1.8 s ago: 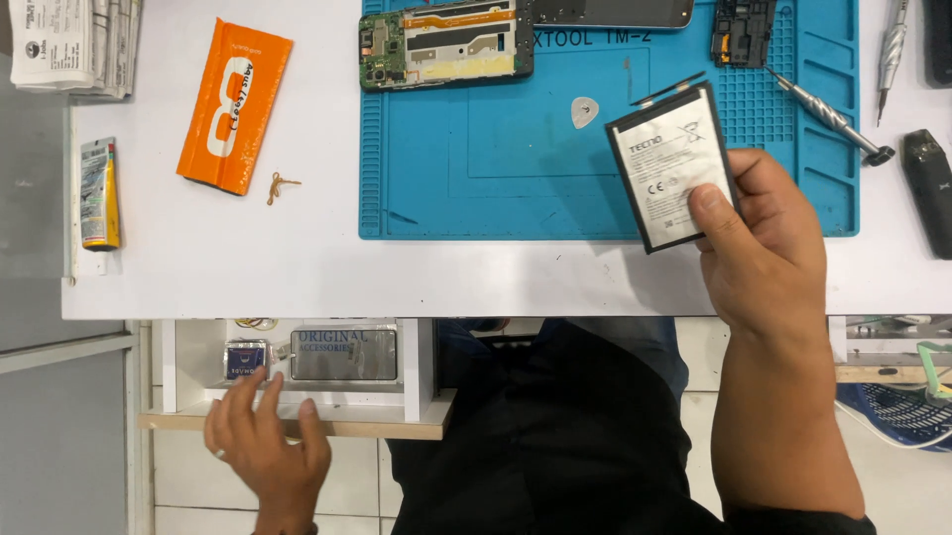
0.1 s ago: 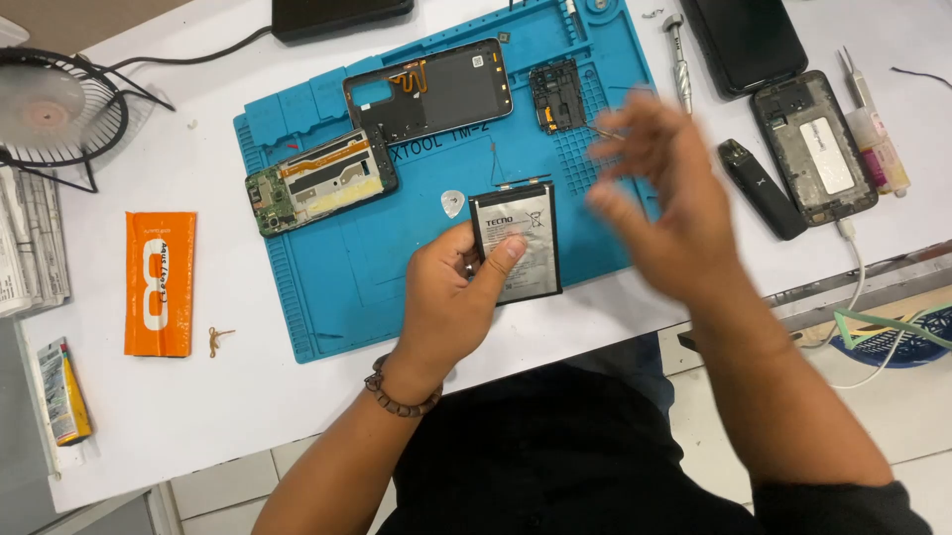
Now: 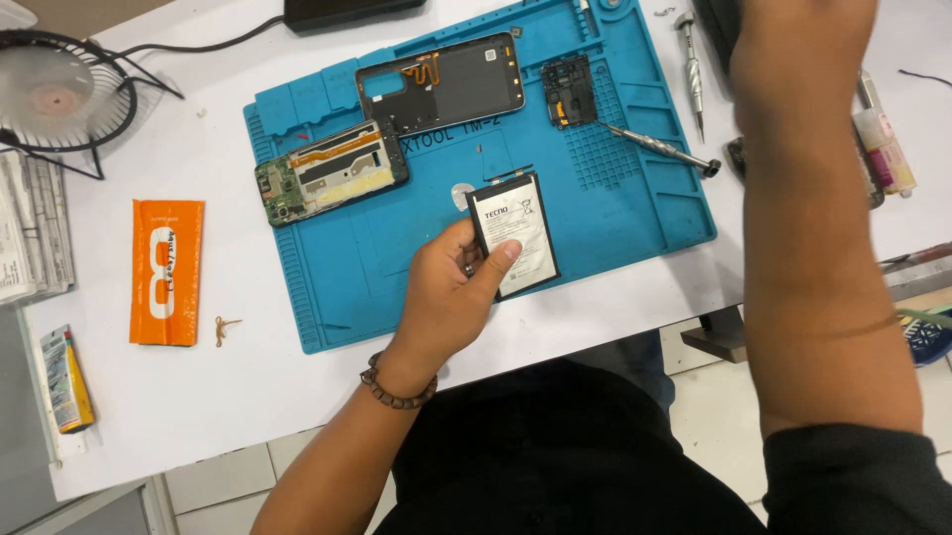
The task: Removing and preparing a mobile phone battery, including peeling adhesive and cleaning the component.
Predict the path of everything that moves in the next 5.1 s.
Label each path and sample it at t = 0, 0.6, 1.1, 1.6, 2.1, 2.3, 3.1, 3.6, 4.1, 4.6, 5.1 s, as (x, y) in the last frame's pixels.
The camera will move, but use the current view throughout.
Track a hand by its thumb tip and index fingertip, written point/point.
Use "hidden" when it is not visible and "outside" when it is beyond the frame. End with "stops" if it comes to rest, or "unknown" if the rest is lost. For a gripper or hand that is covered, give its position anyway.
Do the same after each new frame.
Tecno phone battery: (513, 235) (440, 335) (382, 373) (352, 398) (350, 399) (361, 395) (405, 436) (408, 429) (403, 433) (436, 429) (434, 419)
green aerosol spray can: hidden hidden (664, 208) (671, 299) (648, 317) (642, 326) (594, 226) (587, 231) (574, 248) stops
left hand: (520, 242)/(515, 232) (447, 338)/(443, 313) (380, 361)/(395, 343) (349, 392)/(351, 366) (349, 387)/(349, 362) (367, 384)/(363, 364) (422, 418)/(422, 430) (413, 420)/(420, 429) (408, 422)/(412, 431) (441, 438)/(445, 433) (457, 467)/(445, 475)

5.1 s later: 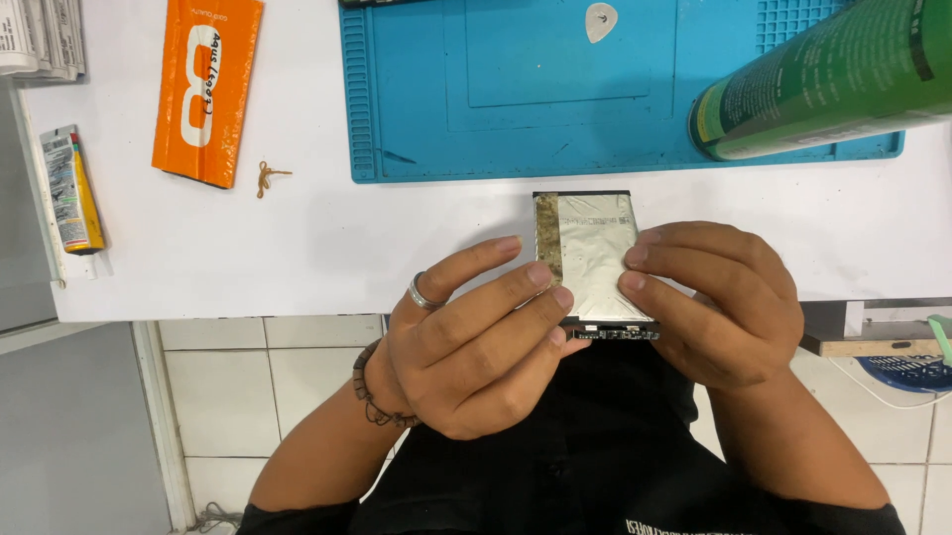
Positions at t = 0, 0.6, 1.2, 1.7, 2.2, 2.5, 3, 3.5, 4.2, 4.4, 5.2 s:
Tecno phone battery: (591, 262) (589, 264) (578, 277) (568, 279) (553, 270) (556, 268) (559, 240) stops
green aerosol spray can: (833, 86) (833, 86) (833, 86) (833, 86) (833, 86) (833, 84) (639, 188) (529, 312) (543, 213) (540, 226) (543, 206)
left hand: (577, 336)/(557, 343) (549, 326)/(565, 342) (556, 334)/(558, 330) (559, 297)/(530, 195) (548, 240)/(506, 144) (556, 241)/(511, 157) (564, 329)/(544, 291) (543, 318)/(539, 293) (565, 151)/(513, 217) (565, 168)/(520, 220) (566, 121)/(509, 199)
right hand: (645, 281)/(632, 277) (642, 284)/(631, 283) (630, 306)/(614, 289) (592, 282)/(606, 265) (772, 171)/(927, 111) (730, 128)/(895, 68) (662, 277)/(755, 145) (579, 333)/(591, 271) (606, 178)/(639, 220) (605, 198)/(622, 216) (611, 153)/(648, 210)

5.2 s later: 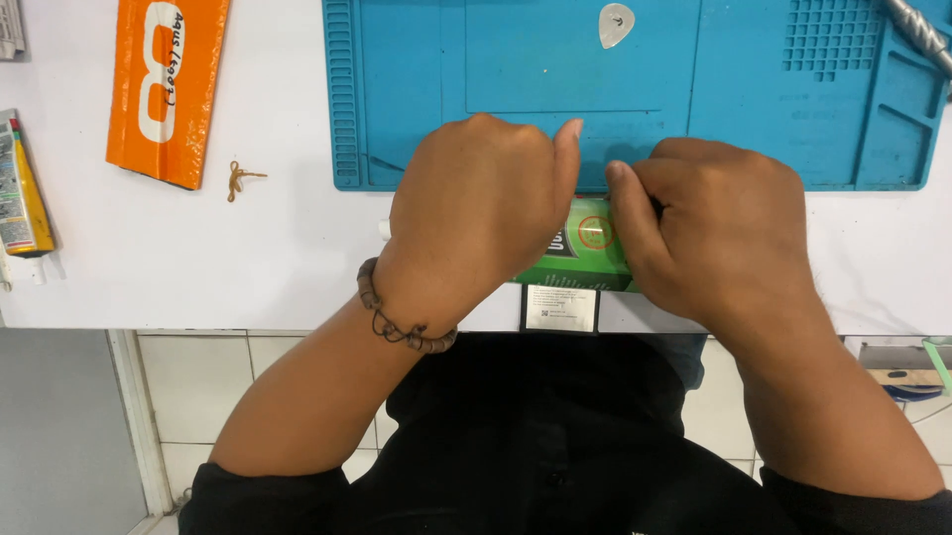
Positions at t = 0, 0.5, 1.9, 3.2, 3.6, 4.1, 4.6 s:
green aerosol spray can: (550, 242) (538, 328) (556, 271) (545, 273) (542, 298) (540, 300) (548, 272)
left hand: (575, 137)/(509, 221) (561, 357)/(531, 327) (571, 218)/(519, 257) (561, 195)/(522, 239) (531, 244)/(520, 263) (552, 305)/(529, 273) (562, 218)/(529, 246)
right hand: (621, 173)/(658, 237) (607, 376)/(620, 327) (631, 238)/(635, 250) (640, 222)/(640, 233) (630, 268)/(626, 240) (620, 328)/(624, 269) (628, 237)/(625, 229)

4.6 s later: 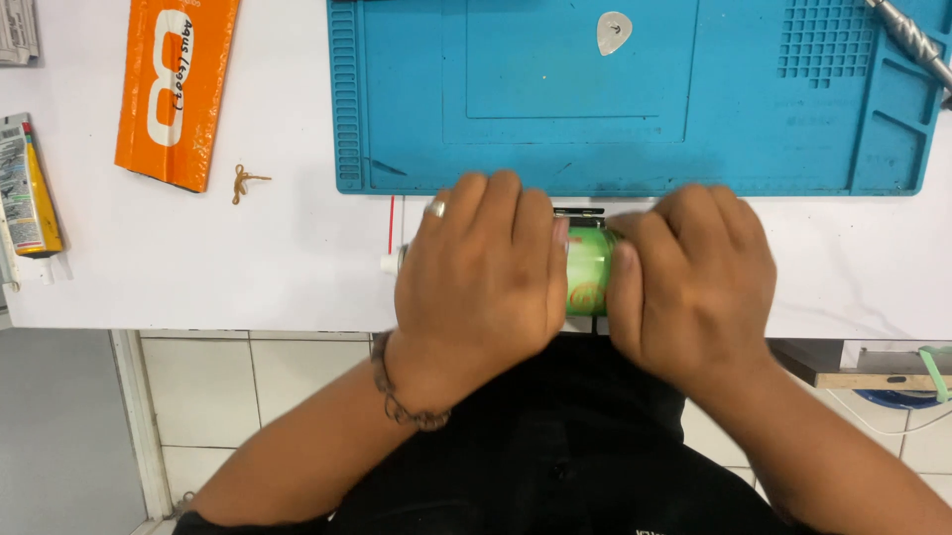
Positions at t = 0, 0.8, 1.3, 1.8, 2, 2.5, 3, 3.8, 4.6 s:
green aerosol spray can: (544, 270) (558, 239) (545, 328) (555, 235) (545, 295) (551, 269) (537, 324) (536, 319) (540, 337)
left hand: (560, 219)/(527, 247) (583, 169)/(520, 223) (547, 361)/(530, 346) (584, 155)/(511, 222) (568, 290)/(522, 293) (591, 222)/(518, 252) (555, 347)/(527, 324) (570, 349)/(526, 324) (569, 384)/(531, 353)
right hand: (625, 238)/(623, 231) (632, 193)/(643, 228) (612, 379)/(625, 330) (634, 190)/(653, 225) (625, 302)/(623, 261) (642, 239)/(628, 229) (616, 368)/(626, 314) (607, 363)/(616, 307) (602, 397)/(625, 347)

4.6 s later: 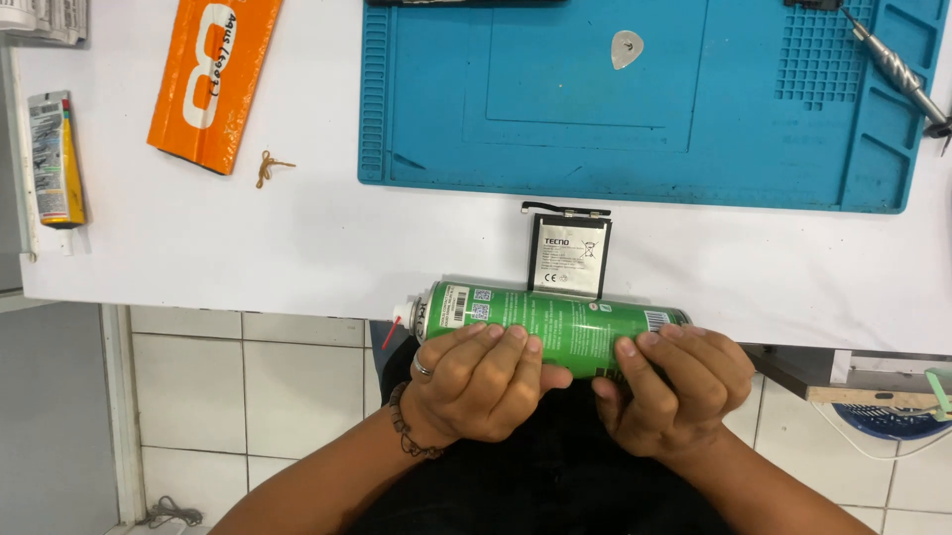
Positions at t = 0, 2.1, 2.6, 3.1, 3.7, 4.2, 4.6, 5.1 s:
Tecno phone battery: (568, 262) (562, 284) (583, 269) (592, 235) (619, 286) (619, 291) (619, 293) (652, 268)
left hand: (571, 374)/(536, 343) (556, 324)/(537, 212) (583, 270)/(570, 253) (593, 253)/(574, 235) (627, 279)/(618, 280) (637, 285)/(636, 271) (631, 293)/(634, 271) (642, 303)/(633, 289)

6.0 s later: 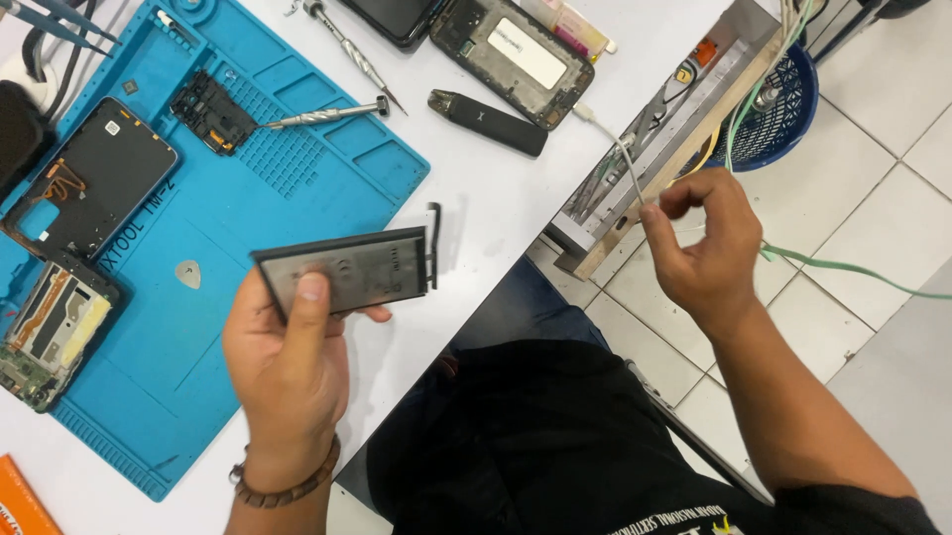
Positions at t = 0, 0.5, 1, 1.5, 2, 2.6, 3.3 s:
Tecno phone battery: (345, 273) (370, 258) (379, 261) stops
phone frame with white label and charging cable: (513, 56) (513, 56) (513, 56) (513, 56) (541, 77) (553, 91) (704, 6)
left hand: (312, 281)/(325, 262) (341, 258)/(355, 249) (349, 258)/(365, 246) stops
right hand: (650, 201)/(668, 209) (549, 120)/(582, 70) (584, 126)/(611, 104) (589, 105)/(604, 106) (592, 152)/(631, 110) (576, 157)/(636, 86) (707, 77)/(781, 18)

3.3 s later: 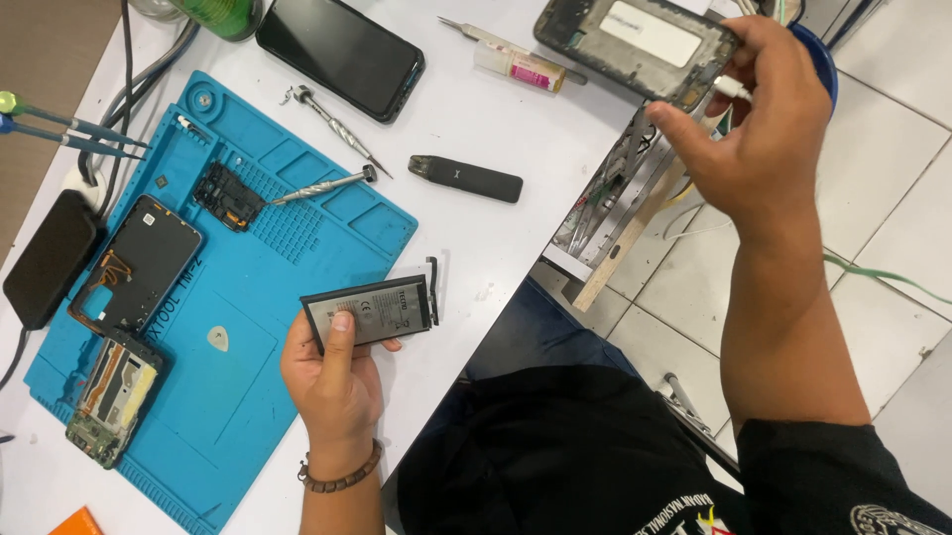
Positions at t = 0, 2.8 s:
phone frame with white label and charging cable: (637, 39) (642, 15)

